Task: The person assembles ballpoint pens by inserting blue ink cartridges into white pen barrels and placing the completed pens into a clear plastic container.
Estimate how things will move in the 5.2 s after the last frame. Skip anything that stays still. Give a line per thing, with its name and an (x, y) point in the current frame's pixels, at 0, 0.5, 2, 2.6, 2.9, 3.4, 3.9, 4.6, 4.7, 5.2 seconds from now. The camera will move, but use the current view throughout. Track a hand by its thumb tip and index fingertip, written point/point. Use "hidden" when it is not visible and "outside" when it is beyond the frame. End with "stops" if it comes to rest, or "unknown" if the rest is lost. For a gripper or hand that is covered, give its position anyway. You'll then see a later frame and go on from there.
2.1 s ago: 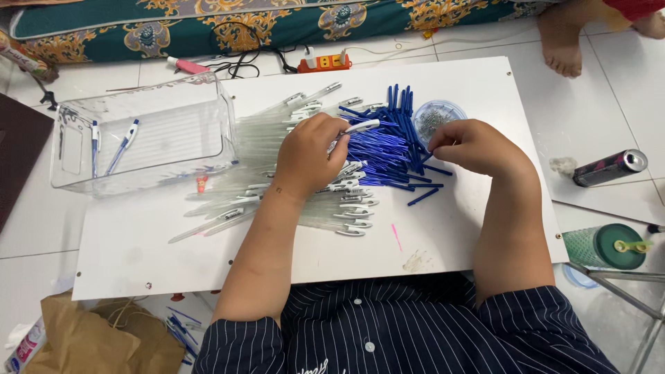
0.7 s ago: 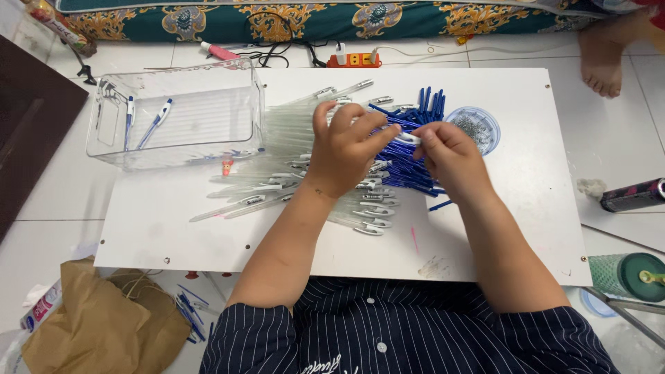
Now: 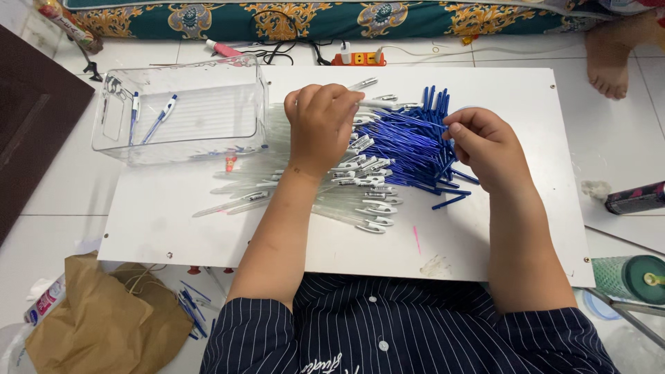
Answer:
blue and white ballpoint pen: (160, 118) (160, 118) (160, 118) (160, 118) (170, 105) (162, 51) (411, 134) (391, 137) (378, 124) (377, 124)
dark blue pen plunger: hidden hidden hidden hidden hidden hidden (441, 126) (453, 123) (479, 108) (459, 150)
left hand: (353, 102)/(361, 98) (369, 114)/(372, 120) (294, 145)/(313, 134) (249, 115)/(267, 93) (162, 120)/(161, 118) (164, 71)/(156, 62) (392, 140)/(411, 127) (379, 141)/(392, 134) (362, 133)/(378, 119) (363, 133)/(375, 121)
right hand: (453, 129)/(445, 122) (449, 131)/(441, 124) (492, 118)/(487, 112) (484, 117)/(490, 103) (512, 112)/(511, 103) (545, 104)/(537, 89) (452, 126)/(444, 122) (487, 109)/(474, 127) (510, 101)/(503, 113) (473, 141)/(460, 140)

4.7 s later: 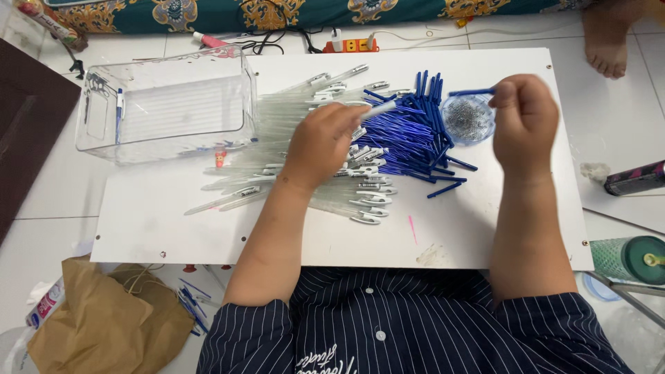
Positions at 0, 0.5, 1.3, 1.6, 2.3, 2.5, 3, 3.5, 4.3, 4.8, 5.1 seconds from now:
blue and white ballpoint pen: (368, 113) (367, 113) (390, 130) (387, 134) (387, 138) (376, 126) (346, 100) (348, 118) (373, 134) hidden hidden
dark blue pen plunger: (472, 92) (453, 137) hidden hidden hidden hidden hidden hidden hidden hidden hidden
left hand: (353, 123)/(368, 108) (354, 123)/(365, 109) (369, 126)/(395, 124) (367, 127)/(390, 127) (376, 130)/(389, 135) (359, 120)/(379, 124) (334, 103)/(347, 92) (346, 108)/(343, 114) (386, 140)/(388, 121) (263, 161)/(276, 149) (260, 171)/(273, 156)
right hand: (504, 84)/(496, 96) (467, 127)/(454, 126) (415, 119)/(401, 133) (413, 131)/(402, 146) (404, 130)/(394, 145) (407, 128)/(401, 139) (443, 121)/(437, 128) (429, 113)/(426, 116) (416, 129)/(410, 125) (486, 97)/(481, 90) (479, 107)/(472, 101)

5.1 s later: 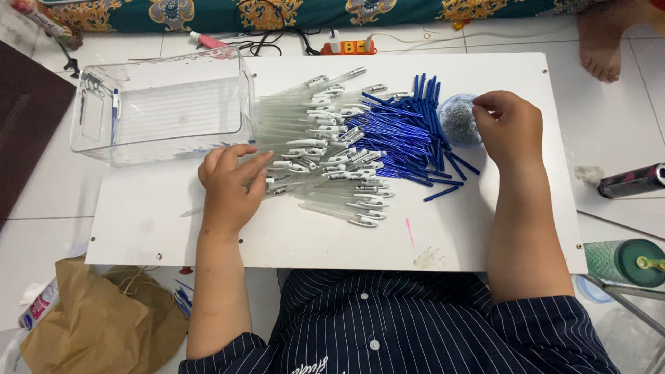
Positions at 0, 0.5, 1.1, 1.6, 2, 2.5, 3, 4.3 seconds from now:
blue and white ballpoint pen: hidden hidden hidden (224, 135) (221, 114) (373, 136) (388, 132) (363, 118)
dark blue pen plunger: hidden hidden hidden hidden hidden (403, 135) (424, 124) (457, 148)
left hand: (259, 172)/(272, 156) (243, 165)/(254, 157) (232, 103)/(219, 149) (229, 107)/(213, 140) (221, 85)/(207, 113) (385, 110)/(366, 130) (371, 138)/(376, 131) (344, 121)/(349, 116)
right hand: (479, 109)/(472, 103) (477, 104)/(474, 106) (472, 103)/(469, 110) (478, 98)/(480, 104) (468, 97)/(464, 106) (409, 134)/(400, 127) (433, 118)/(424, 122) (474, 142)/(466, 144)

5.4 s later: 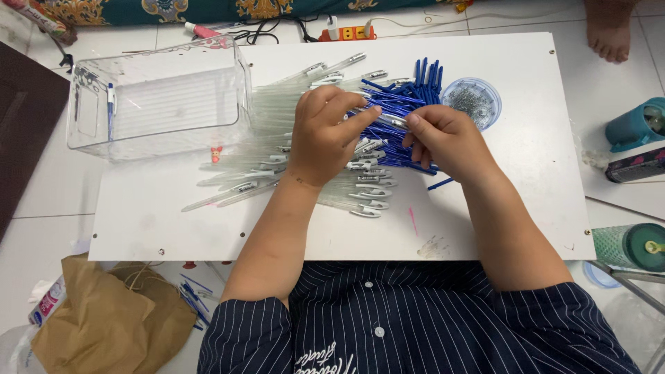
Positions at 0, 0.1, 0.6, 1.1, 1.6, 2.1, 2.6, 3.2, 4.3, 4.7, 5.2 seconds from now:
blue and white ballpoint pen: (379, 116) (377, 113) (346, 89) (369, 120) (359, 111) (381, 140) hidden hidden hidden hidden hidden
blue ink cartridge: hidden hidden (421, 99) (400, 109) hidden hidden hidden hidden hidden hidden hidden
left hand: (357, 112)/(379, 111) (352, 109)/(372, 108) (322, 91)/(334, 85) (356, 110)/(360, 110) (353, 101)/(353, 104) (378, 133)/(378, 133) (286, 130)/(293, 117) (261, 145)/(289, 120) (254, 203)/(253, 202) (219, 185)/(222, 180) (127, 122)/(124, 125)
right hand: (410, 119)/(401, 127) (414, 120)/(408, 123) (453, 105)/(454, 96) (425, 123)/(425, 112) (415, 122)/(411, 109) (403, 122)/(400, 115) (472, 84)/(469, 79) (487, 79)/(484, 75) (488, 78)/(486, 68) (492, 75)/(490, 66) (511, 73)/(511, 63)

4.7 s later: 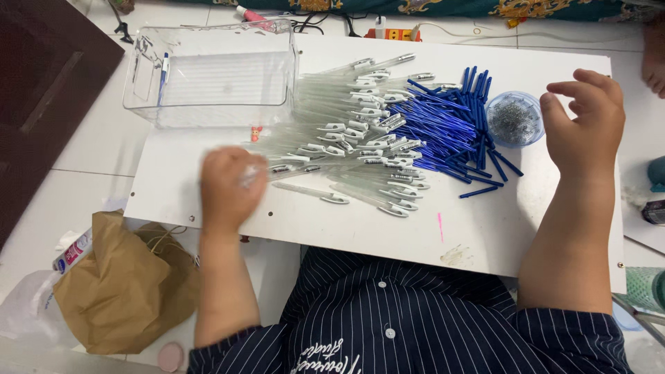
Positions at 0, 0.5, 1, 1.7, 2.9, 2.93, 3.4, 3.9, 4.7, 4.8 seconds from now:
blue and white ballpoint pen: (163, 78) (163, 78) (203, 75) (458, 114) (435, 123) (435, 124) (432, 123) (429, 103) (431, 107) (432, 109)
dark blue pen plunger: hidden hidden hidden (485, 103) (472, 120) (472, 120) (471, 120) (490, 105) (486, 156) (485, 156)
left hand: (259, 166)/(264, 161) (179, 95)/(175, 97) (188, 94)/(178, 93) (427, 122)/(434, 117) (411, 132)/(418, 123) (411, 132)/(418, 123) (409, 127)/(416, 121) (399, 114)/(398, 106) (395, 116)/(396, 111) (399, 117)/(398, 113)
right hand: (548, 96)/(548, 86) (570, 96)/(570, 86) (556, 99)/(549, 95) (490, 114)/(484, 98) (494, 106)/(483, 130) (493, 106)/(481, 131) (494, 105)/(481, 139) (511, 106)/(508, 110) (500, 153)/(488, 154) (501, 152)/(487, 153)

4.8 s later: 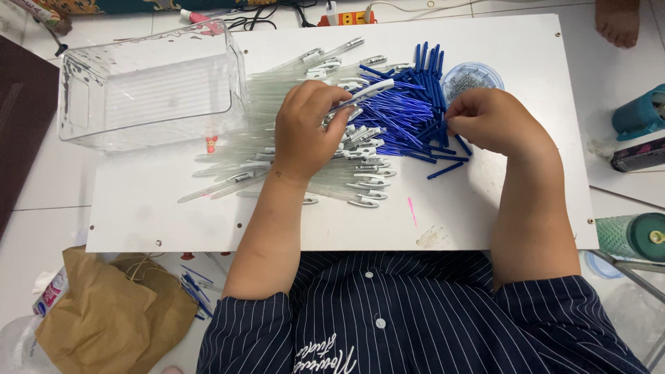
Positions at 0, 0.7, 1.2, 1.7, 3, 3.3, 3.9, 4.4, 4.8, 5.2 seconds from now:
blue and white ballpoint pen: (361, 95) (383, 120) (370, 116) (335, 88) (364, 111) (393, 135) hidden hidden hidden hidden
left hand: (350, 104)/(347, 100) (366, 117)/(382, 115) (350, 107)/(368, 110) (308, 85)/(325, 82) (357, 107)/(357, 101) (391, 133)/(390, 132) (299, 89)/(306, 75) (284, 118)/(309, 102) (285, 114)/(309, 98) (304, 115)/(315, 104)
right hand: (460, 125)/(447, 128) (406, 100)/(397, 118) (398, 116)/(391, 123) (441, 101)/(430, 100) (420, 109)/(418, 88) (399, 129)/(391, 122) (475, 82)/(470, 78) (483, 74)/(480, 74) (495, 69)/(492, 73) (495, 72)/(494, 73)

